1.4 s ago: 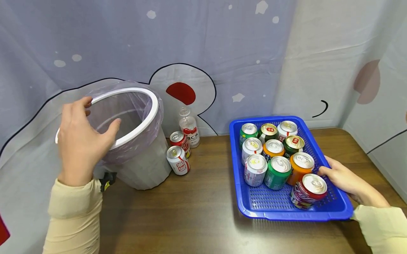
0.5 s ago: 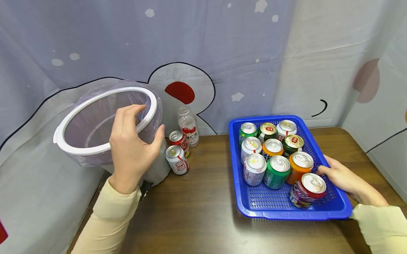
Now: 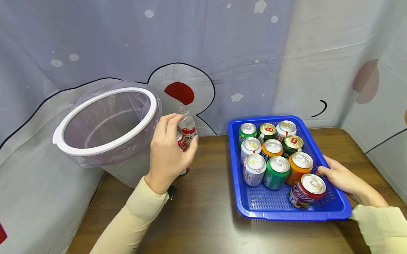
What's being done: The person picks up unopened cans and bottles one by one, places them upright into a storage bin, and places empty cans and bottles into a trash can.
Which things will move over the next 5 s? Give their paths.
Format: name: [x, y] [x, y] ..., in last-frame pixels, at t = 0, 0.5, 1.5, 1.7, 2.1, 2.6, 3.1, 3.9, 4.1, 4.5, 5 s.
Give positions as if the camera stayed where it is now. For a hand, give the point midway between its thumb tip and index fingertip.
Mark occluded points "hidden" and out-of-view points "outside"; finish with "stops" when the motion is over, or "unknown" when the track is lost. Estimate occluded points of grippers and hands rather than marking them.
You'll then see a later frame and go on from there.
clear plastic bottle with red and white label: [188, 128] [188, 128] [189, 128] [189, 128] [189, 128] [191, 118] [188, 102] [101, 83] [95, 87] [90, 98] [88, 111]
left hand: [189, 125] [188, 119] [185, 118] [185, 118] [185, 117] [188, 110] [183, 97] [95, 84] [86, 86] [86, 94] [89, 105]

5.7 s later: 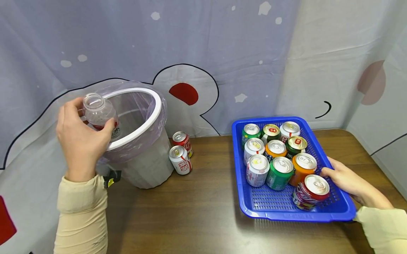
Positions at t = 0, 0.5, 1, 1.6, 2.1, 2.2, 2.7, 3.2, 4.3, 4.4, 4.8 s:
clear plastic bottle with red and white label: [103, 116] [111, 137] stops
white Diet Coke can: [180, 160] [180, 160] [180, 160] [180, 160] [180, 160] [180, 160] [180, 160] [180, 160] [188, 157] stops
left hand: [102, 109] [107, 110] [98, 108] [100, 114] [118, 125] [126, 130] [167, 154] [177, 162] [187, 153] stops

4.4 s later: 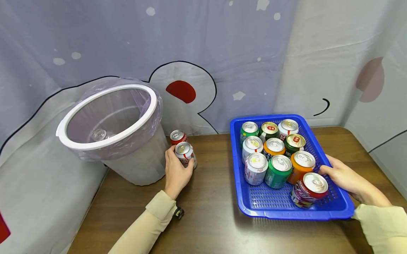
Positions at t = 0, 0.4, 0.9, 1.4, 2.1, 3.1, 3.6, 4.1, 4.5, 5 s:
white Diet Coke can: [186, 156] [188, 157] [193, 160] [203, 159] [243, 175] [279, 193] [289, 194] [288, 193] [286, 192] [284, 193]
left hand: [185, 152] [186, 152] [192, 154] [204, 155] [245, 170] [278, 190] [287, 190] [286, 190] [284, 189] [275, 180]

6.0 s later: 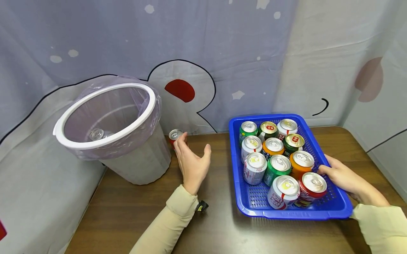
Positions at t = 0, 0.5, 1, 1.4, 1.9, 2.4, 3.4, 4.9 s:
red Coca-Cola can: [177, 139] [180, 142] [181, 140] [183, 139] [187, 139] [191, 140] [211, 149] hidden
left hand: [197, 139] [183, 138] [181, 135] [182, 134] [185, 134] [190, 135] [211, 144] unknown

